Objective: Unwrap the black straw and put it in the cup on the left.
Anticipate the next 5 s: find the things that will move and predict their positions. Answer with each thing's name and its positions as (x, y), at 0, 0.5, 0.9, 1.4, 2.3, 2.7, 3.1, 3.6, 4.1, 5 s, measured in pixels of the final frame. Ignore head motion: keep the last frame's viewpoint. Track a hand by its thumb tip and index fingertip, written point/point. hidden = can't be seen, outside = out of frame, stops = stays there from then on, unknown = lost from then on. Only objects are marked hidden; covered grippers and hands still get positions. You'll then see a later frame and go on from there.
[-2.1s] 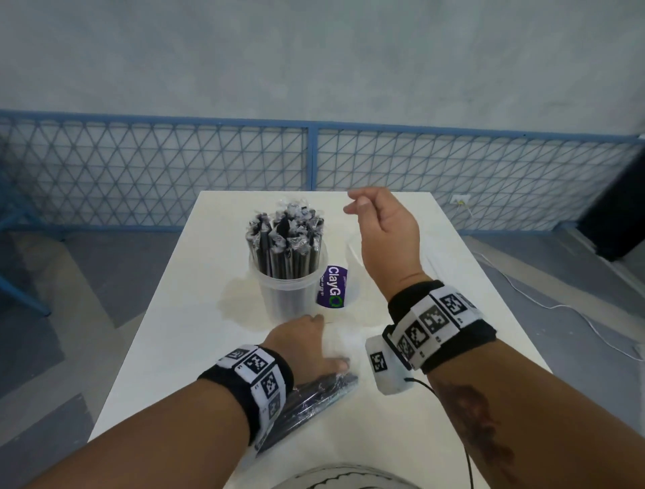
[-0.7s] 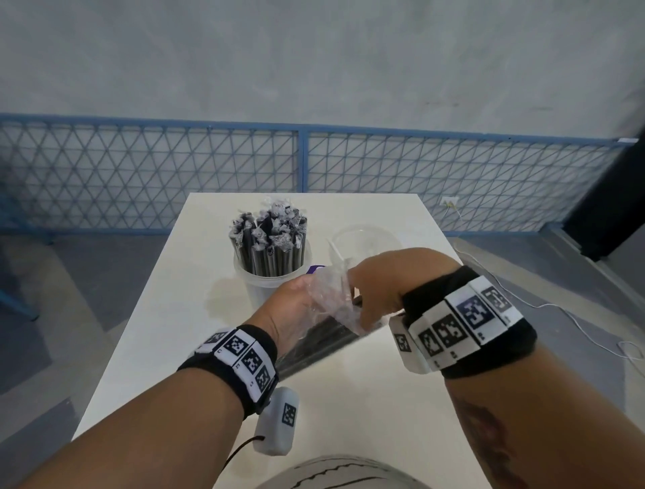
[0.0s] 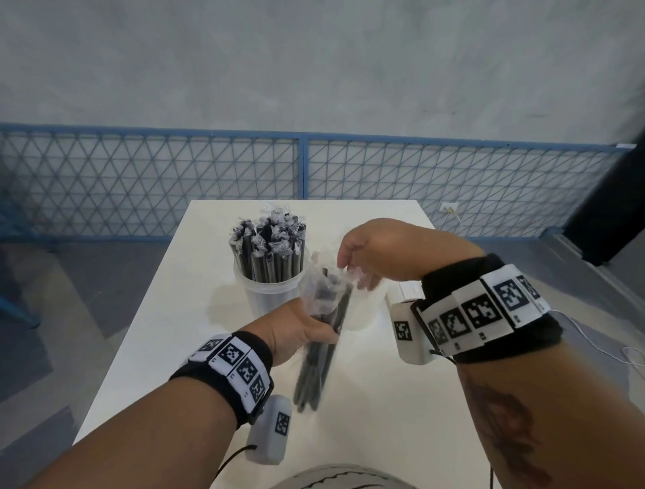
bundle of black straws: (322, 343) (323, 347) (328, 325) (340, 188) (302, 223) hidden hidden hidden hidden hidden
clear plastic bag for black straws: (322, 335) (322, 347) (325, 337) (308, 387) (297, 389) (297, 389) (297, 389) (297, 389) (297, 389) (303, 376)
left hand: (339, 340)/(344, 312) (328, 345)/(342, 326) (335, 354)/(346, 337) (313, 364)/(281, 354) (295, 269)/(232, 226) (296, 269)/(242, 225) (282, 271)/(236, 225) (299, 269)/(225, 219) (286, 264)/(228, 219) (289, 358)/(288, 353)
right hand: (357, 262)/(339, 272) (320, 302)/(310, 299) (287, 278)/(295, 283) (332, 127)/(344, 122) (293, 189)/(302, 188) (253, 205)/(267, 147) (244, 244)/(252, 215) (269, 221)/(287, 202) (256, 243)/(250, 212) (337, 250)/(324, 256)

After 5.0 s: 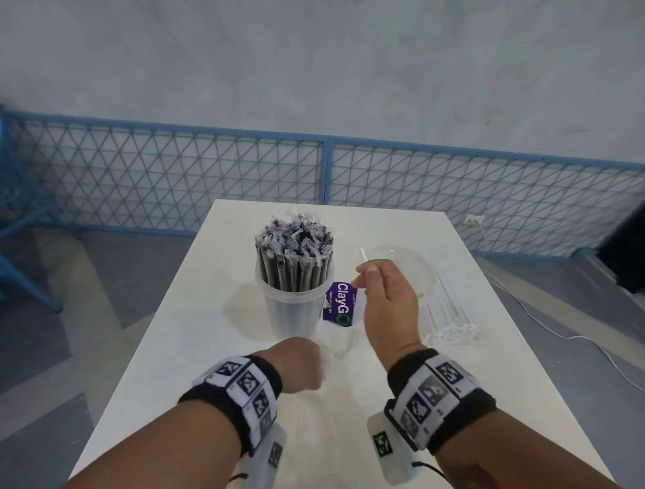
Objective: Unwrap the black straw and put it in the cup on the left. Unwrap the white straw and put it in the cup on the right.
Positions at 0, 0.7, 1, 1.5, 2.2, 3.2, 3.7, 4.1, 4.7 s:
clear plastic bag for black straws: (324, 398) (343, 251) (328, 286) (305, 337) (238, 312) (225, 295) stops
clear bag of white straws: (448, 308) (448, 308) (448, 308) (448, 308) (448, 308) (453, 288) (456, 338) (417, 434) (404, 412)
left hand: (310, 376)/(309, 369) (324, 267)/(322, 240) (330, 248)/(339, 250) (292, 325)/(285, 284) (212, 320)/(215, 316) (461, 336)/(460, 325) (469, 350)/(452, 336) (407, 424)/(383, 367) (385, 396)/(392, 358)
right hand: (371, 267)/(357, 273) (367, 225)/(371, 230) (346, 261)/(334, 251) (315, 310)/(329, 302) (399, 363)/(413, 372) (426, 329)/(435, 305) (393, 397)/(397, 356) (424, 364)/(443, 359) (373, 385)/(379, 347)

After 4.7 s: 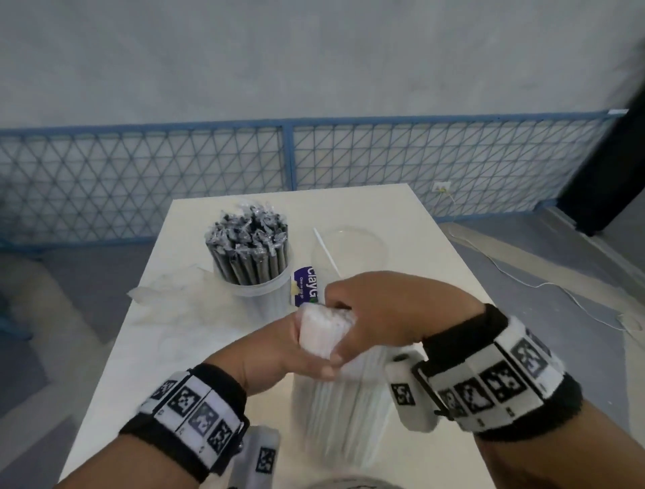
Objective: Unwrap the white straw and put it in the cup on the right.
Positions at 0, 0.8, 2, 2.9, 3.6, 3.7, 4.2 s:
clear bag of white straws: (341, 388) (296, 366) (323, 346) (324, 359) (324, 357) (325, 355) (315, 349)
small bundle of white straws: hidden hidden hidden hidden (310, 274) (323, 228) (383, 139)
left hand: (344, 372)/(351, 335) (308, 302)/(306, 309) (318, 338)/(326, 284) (318, 364)/(328, 332) (312, 360)/(321, 325) (311, 359)/(318, 330) (302, 355)/(305, 326)
right hand: (331, 364)/(335, 327) (315, 373)/(273, 267) (330, 281)/(323, 297) unknown

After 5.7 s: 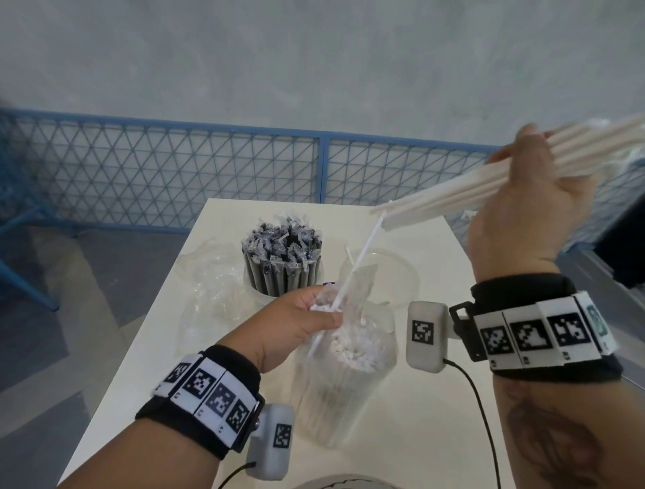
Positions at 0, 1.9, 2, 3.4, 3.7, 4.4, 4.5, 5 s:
clear bag of white straws: (343, 373) (338, 401) (340, 400) hidden (315, 416) (336, 420) stops
small bundle of white straws: (509, 176) (354, 265) stops
small bundle of white straws: hidden hidden hidden hidden (349, 315) (469, 171) (471, 170) (387, 283)
left hand: (347, 319)/(353, 298) (325, 398)/(347, 363) (316, 383)/(339, 365) unknown
right hand: (519, 129)/(535, 139) (348, 327)/(342, 333) (348, 318)/(346, 319) unknown

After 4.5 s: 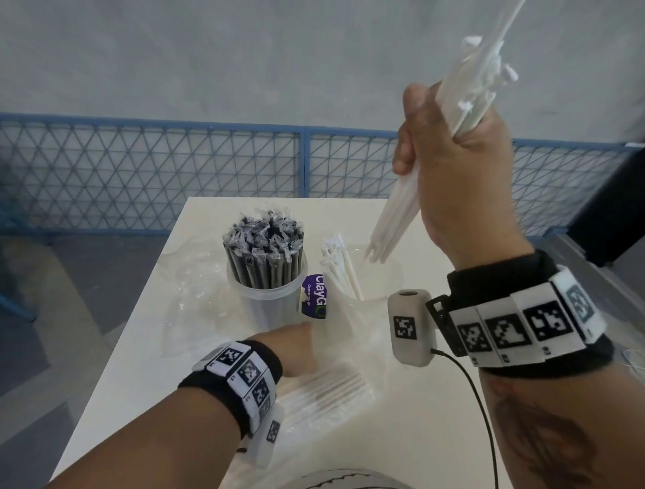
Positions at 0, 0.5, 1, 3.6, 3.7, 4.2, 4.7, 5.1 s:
clear bag of white straws: (314, 405) (314, 405) (314, 405) (328, 388) (351, 379) (345, 377) (326, 399) (334, 413)
small bundle of white straws: (437, 151) (369, 270) (367, 258) (361, 264) stops
left hand: (312, 358)/(309, 333) (377, 317)/(323, 256) (366, 251)/(321, 229) (327, 298)/(344, 317) (303, 275)/(342, 301) (350, 364)/(357, 315) (339, 378)/(358, 309) (338, 393)/(358, 338)
right hand: (412, 85)/(406, 119) (361, 241)/(386, 208) (362, 282)/(383, 234) (325, 278)/(326, 283) (345, 252)/(345, 251) (324, 253)/(337, 205) (330, 346)/(326, 320) (328, 337)/(318, 320)

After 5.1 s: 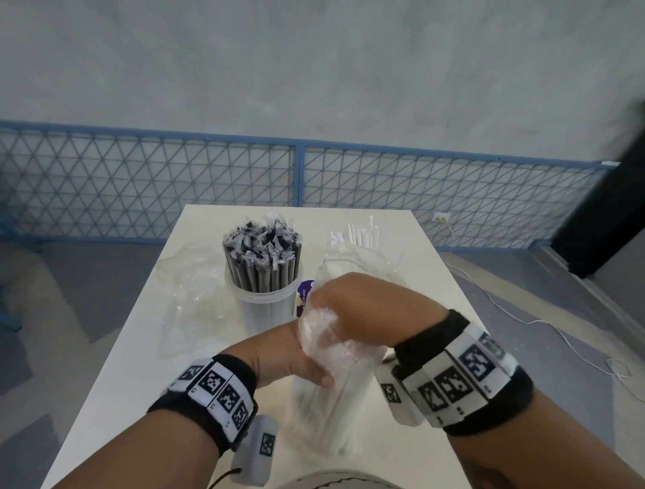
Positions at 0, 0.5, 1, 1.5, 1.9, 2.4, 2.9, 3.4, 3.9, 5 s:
clear bag of white straws: (335, 383) (332, 400) (308, 423) (309, 418) (346, 388) stops
thick bundle of white straws: (324, 338) (333, 302) (379, 272) (411, 261) (468, 185) (358, 256) (360, 259) (362, 263) (360, 259) (350, 258)
left hand: (334, 386)/(352, 336) (326, 376)/(342, 334) (305, 393)/(324, 380) (292, 408)/(298, 401) (359, 348)/(321, 293) (381, 304)/(325, 251) (380, 302)/(322, 247) (382, 299)/(324, 250) (386, 298)/(341, 239) (358, 248)/(306, 240)
right hand: (325, 332)/(316, 317) (327, 299)/(302, 269) (373, 227)/(381, 218) (414, 218)/(423, 209) (460, 152)/(479, 139) (344, 244)/(386, 198) (320, 246)/(329, 232) (399, 199)/(386, 214) (372, 213)/(364, 227) (390, 213)/(381, 218)

